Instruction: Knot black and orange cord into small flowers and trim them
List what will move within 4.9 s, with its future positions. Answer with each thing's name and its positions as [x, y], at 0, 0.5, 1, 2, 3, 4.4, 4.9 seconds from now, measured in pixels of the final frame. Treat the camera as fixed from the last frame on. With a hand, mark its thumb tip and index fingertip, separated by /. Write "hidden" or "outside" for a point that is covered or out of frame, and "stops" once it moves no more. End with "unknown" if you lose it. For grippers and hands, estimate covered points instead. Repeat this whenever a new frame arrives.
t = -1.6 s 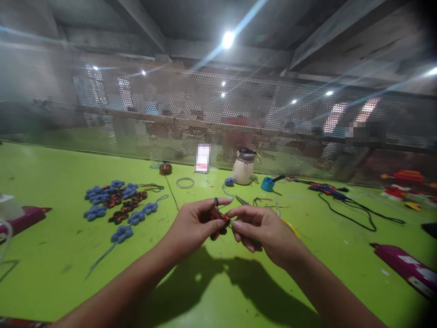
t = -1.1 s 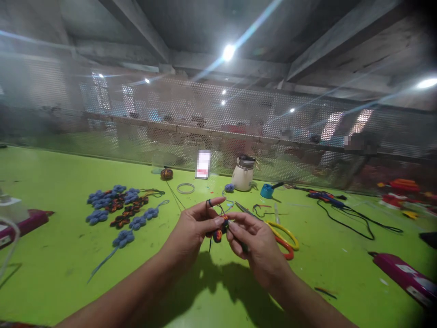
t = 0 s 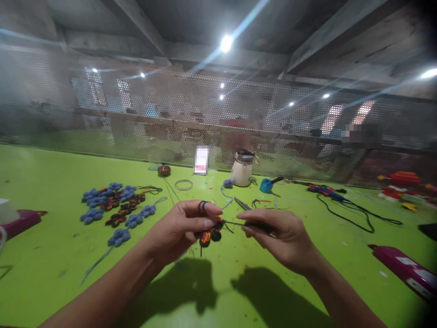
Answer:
black and orange cord flower: [211, 232] [211, 235] [215, 245] [213, 224] [214, 231] [213, 228] [212, 238]
crochet hook: [249, 225] [252, 232] [238, 232] [231, 227] [249, 222] [233, 225] [244, 223]
left hand: [216, 226]/[218, 214] [214, 225]/[211, 229] [223, 236]/[223, 219] [222, 228]/[214, 180] [225, 224]/[214, 184] [224, 229]/[232, 194] [225, 228]/[225, 195]
right hand: [247, 231]/[237, 220] [249, 238]/[240, 235] [240, 236]/[235, 233] [233, 230]/[228, 228] [248, 227]/[240, 220] [232, 227]/[225, 219] [237, 229]/[232, 217]

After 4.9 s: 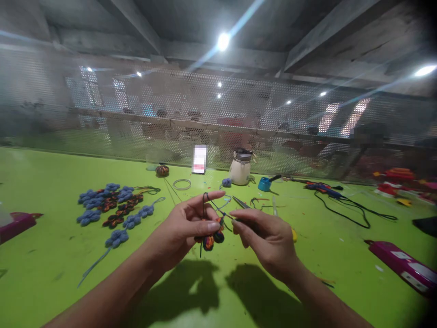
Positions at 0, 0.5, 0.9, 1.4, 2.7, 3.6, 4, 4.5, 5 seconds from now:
black and orange cord flower: [210, 237] [209, 235] [214, 229] [205, 230] [206, 232] [201, 226] [212, 226] [214, 229] [220, 229]
crochet hook: [242, 221] [233, 221] [238, 231] [244, 222] [234, 218] [235, 225] [230, 220] [238, 227] [233, 218]
left hand: [223, 227]/[223, 194] [220, 229]/[230, 210] [225, 226]/[234, 200] [207, 220]/[214, 198] [217, 224]/[223, 191] [209, 219]/[220, 193] [222, 231]/[225, 188] [224, 235]/[223, 189] [223, 230]/[221, 194]
right hand: [236, 228]/[230, 216] [236, 228]/[230, 223] [232, 220]/[228, 219] [241, 227]/[233, 220] [236, 223]/[231, 221] [237, 231]/[231, 228] [232, 222]/[227, 219] [230, 216]/[228, 219] [231, 223]/[233, 229]

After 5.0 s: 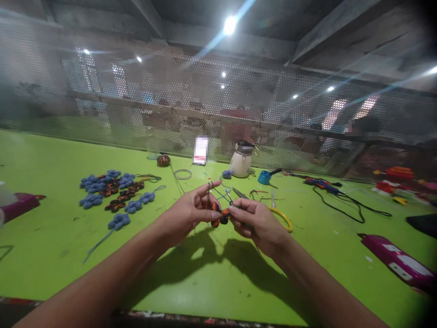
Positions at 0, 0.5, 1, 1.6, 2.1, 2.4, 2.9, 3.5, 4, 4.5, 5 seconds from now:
black and orange cord flower: [220, 215] [218, 215] [219, 221] [214, 230] [215, 232] [216, 233] [217, 230] [210, 206] [221, 204] [219, 203] [217, 205]
crochet hook: [233, 205] [235, 210] [245, 218] [240, 230] [236, 229] [233, 229] [228, 227] [226, 214] [234, 218] [246, 209] [243, 206]
left hand: [224, 216]/[222, 182] [223, 213]/[222, 184] [224, 220]/[227, 189] [222, 224]/[229, 202] [223, 226]/[229, 203] [221, 228]/[227, 204] [227, 226]/[228, 206] [220, 209]/[215, 173] [225, 204]/[202, 169] [222, 199]/[194, 161] [218, 200]/[197, 162]
right hand: [231, 209]/[233, 216] [231, 213]/[232, 217] [241, 221]/[227, 219] [243, 230]/[224, 231] [243, 228]/[225, 229] [242, 229]/[224, 230] [244, 230]/[228, 229] [224, 213]/[219, 208] [230, 206]/[228, 209] [239, 209]/[232, 201] [246, 210]/[233, 204]

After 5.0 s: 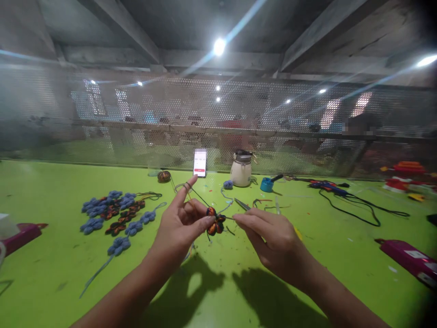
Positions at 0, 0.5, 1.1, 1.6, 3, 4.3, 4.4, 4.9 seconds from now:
black and orange cord flower: [215, 222] [214, 229] [219, 227] [214, 232] [212, 244] [217, 272] [217, 272] [216, 267]
crochet hook: [242, 221] [244, 230] [230, 229] [226, 232] [227, 233] [248, 251] stops
left hand: [216, 218]/[193, 178] [218, 221]/[210, 186] [224, 223]/[202, 186] [223, 229]/[204, 187] [224, 243]/[217, 193] [227, 275]/[229, 204] [228, 274]/[229, 205] [226, 269]/[229, 207]
right hand: [246, 226]/[232, 220] [237, 233]/[229, 232] [226, 225]/[229, 231] [225, 231]/[228, 231] [227, 236]/[227, 240] [251, 254]/[245, 258] stops

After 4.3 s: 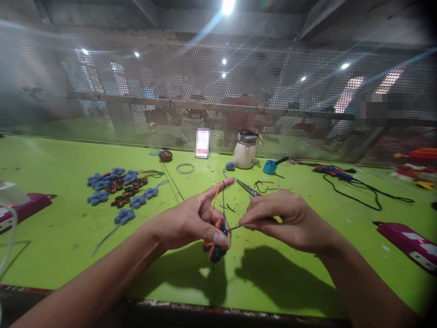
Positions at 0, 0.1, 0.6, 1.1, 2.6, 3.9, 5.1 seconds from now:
black and orange cord flower: [216, 241] [216, 242] [215, 237] [217, 214] [228, 226] [217, 209] [212, 204]
crochet hook: [248, 224] [248, 224] [248, 223] [236, 209] [239, 217] [234, 206] [229, 206]
left hand: [226, 244]/[231, 182] [227, 243]/[231, 182] [225, 239]/[231, 184] [225, 213]/[222, 175] [219, 203]/[223, 169] [211, 189]/[216, 174] [223, 209]/[227, 184]
right hand: [250, 227]/[245, 230] [250, 227]/[245, 230] [253, 226]/[246, 230] [230, 215]/[218, 206] [244, 224]/[231, 219] [233, 212]/[221, 203] [227, 209]/[222, 202]

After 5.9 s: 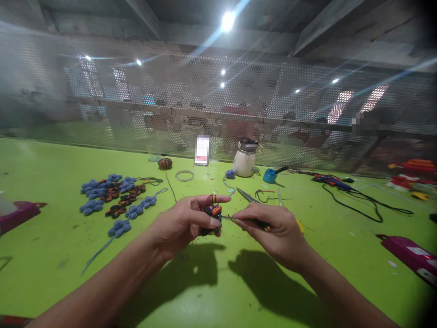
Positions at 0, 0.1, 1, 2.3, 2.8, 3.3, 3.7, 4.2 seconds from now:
black and orange cord flower: [212, 220] [212, 222] [220, 227] [222, 213] [223, 222] [225, 223] [223, 227] [220, 231]
crochet hook: [248, 220] [250, 223] [254, 227] [237, 213] [237, 216] [234, 215] stops
left hand: [221, 226]/[230, 198] [221, 228]/[232, 199] [226, 235]/[239, 202] [231, 222]/[231, 197] [229, 215]/[234, 203] [232, 222]/[235, 201] [230, 214]/[232, 211] [230, 218]/[226, 228]
right hand: [239, 224]/[232, 224] [242, 225]/[235, 224] [255, 227]/[245, 231] [239, 215]/[234, 216] [235, 219]/[226, 208] [235, 216]/[228, 210] [233, 218]/[229, 223] [232, 222]/[227, 217]

